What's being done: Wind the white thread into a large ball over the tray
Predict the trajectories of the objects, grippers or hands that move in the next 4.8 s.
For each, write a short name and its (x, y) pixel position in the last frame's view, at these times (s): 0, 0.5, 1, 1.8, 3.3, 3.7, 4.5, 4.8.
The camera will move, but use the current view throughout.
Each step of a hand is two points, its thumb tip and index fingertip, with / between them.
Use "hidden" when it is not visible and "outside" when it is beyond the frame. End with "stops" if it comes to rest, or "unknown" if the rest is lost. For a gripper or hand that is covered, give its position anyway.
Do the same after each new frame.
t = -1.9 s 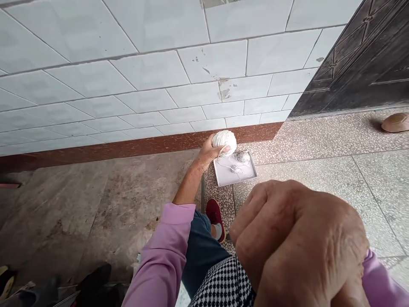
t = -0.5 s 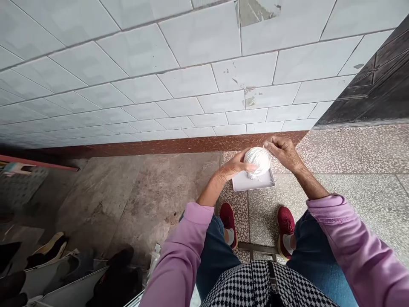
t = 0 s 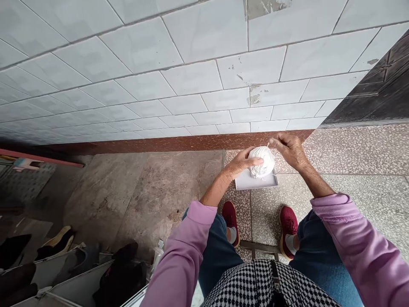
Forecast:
large white thread ball: (261, 161) (248, 146) (257, 158) (264, 160) (257, 147) (250, 147) (260, 149) (245, 140)
left hand: (264, 161)/(265, 153) (243, 140)/(246, 137) (255, 156)/(257, 146) (262, 159)/(266, 148) (255, 147)/(255, 137) (254, 149)/(247, 137) (253, 144)/(259, 140) (246, 139)/(241, 132)
right hand: (267, 138)/(274, 148) (253, 153)/(260, 161) (270, 144)/(279, 154) (264, 142)/(277, 148) (261, 148)/(270, 157) (257, 161)/(261, 168) unknown

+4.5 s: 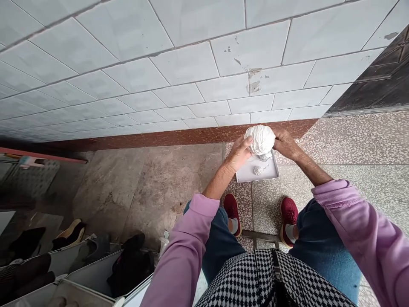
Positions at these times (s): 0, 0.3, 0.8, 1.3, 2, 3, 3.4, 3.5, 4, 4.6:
large white thread ball: (261, 141) (245, 132) (264, 155) (249, 135) (262, 155) (247, 138) (243, 136) (248, 139) (264, 154) (241, 135)
left hand: (253, 136)/(259, 132) (246, 131)/(241, 124) (263, 159)/(268, 143) (248, 135)/(245, 122) (259, 157)/(265, 144) (245, 128)/(249, 128) (252, 132)/(241, 126) (256, 136)/(245, 129) (260, 147)/(266, 143) (235, 126)/(242, 125)

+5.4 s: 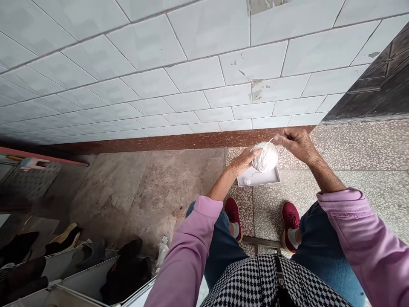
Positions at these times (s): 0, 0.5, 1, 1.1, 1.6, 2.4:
large white thread ball: (265, 157) (264, 149) (255, 147) (250, 144) (244, 143) (265, 162)
left hand: (264, 149)/(269, 150) (258, 142)/(266, 139) (253, 136)/(258, 139) (249, 133)/(252, 136) (244, 130)/(245, 135) (268, 154)/(275, 151)
right hand: (272, 136)/(287, 145) (265, 138)/(272, 147) (264, 151)/(263, 158) (259, 156)/(259, 162) (253, 168)/(256, 175) (273, 143)/(280, 147)

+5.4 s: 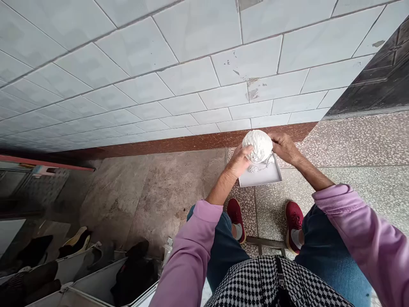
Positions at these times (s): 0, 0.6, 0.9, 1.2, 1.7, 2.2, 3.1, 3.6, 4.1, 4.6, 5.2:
large white thread ball: (258, 147) (246, 143) (259, 152) (265, 155) (251, 143) (245, 142) (260, 156) (260, 154) (261, 152) (250, 147) (238, 140)
left hand: (252, 145)/(257, 137) (250, 143)/(241, 135) (261, 152)/(259, 142) (256, 151)/(267, 146) (242, 140)/(252, 132) (250, 143)/(239, 134) (259, 151)/(261, 140) unknown
right hand: (263, 140)/(267, 147) (254, 153)/(261, 161) (266, 141)/(273, 148) (269, 135)/(281, 142) (258, 142)/(266, 149) (252, 156)/(263, 165) (258, 138)/(267, 144) (256, 138)/(265, 146) (263, 134)/(269, 140) (253, 140)/(261, 149) (245, 167)/(247, 175)

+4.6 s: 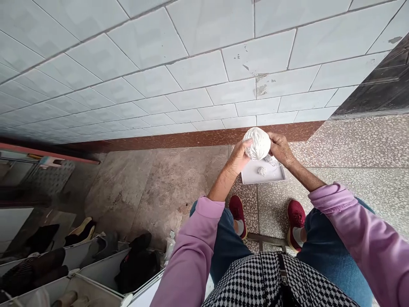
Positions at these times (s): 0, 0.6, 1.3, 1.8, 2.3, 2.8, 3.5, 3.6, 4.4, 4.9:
large white thread ball: (257, 143) (244, 136) (269, 156) (247, 138) (249, 140) (265, 152) (246, 135) (247, 136) (267, 155) (259, 140)
left hand: (254, 138)/(258, 136) (245, 132)/(240, 130) (266, 146)/(271, 143) (241, 130)/(245, 129) (255, 141)/(246, 131) (266, 147)/(271, 143) (244, 130)/(243, 127) (248, 132)/(241, 128) (258, 145)/(268, 145) (248, 133)/(256, 130)
right hand: (260, 137)/(267, 146) (251, 163)/(252, 171) (273, 131)/(285, 141) (256, 149)/(260, 157) (263, 152)/(266, 160) (275, 135)/(278, 142) (255, 154)/(257, 160) (256, 155)/(258, 162) (273, 132)/(278, 140) (261, 156)/(262, 151)

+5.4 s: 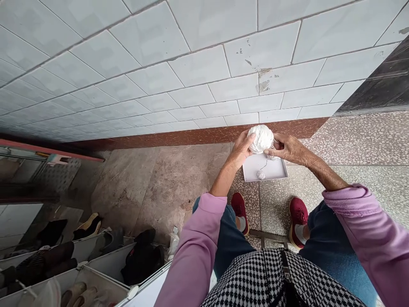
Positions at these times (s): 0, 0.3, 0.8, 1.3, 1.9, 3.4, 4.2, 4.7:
large white thread ball: (260, 139) (254, 134) (255, 138) (274, 153) (273, 152) (271, 147) (243, 129) hidden
left hand: (256, 133)/(257, 130) (250, 129)/(253, 126) (261, 136)/(247, 128) (272, 149)/(274, 143) (268, 143)/(274, 144) (269, 138)/(273, 139) (240, 123)/(241, 124) unknown
right hand: (261, 151)/(276, 148) (263, 148)/(264, 149) (261, 156)/(264, 163) (280, 132)/(287, 140) (271, 130)/(283, 138) (279, 130)/(285, 137) (252, 149)/(259, 155) (248, 146)/(253, 151)

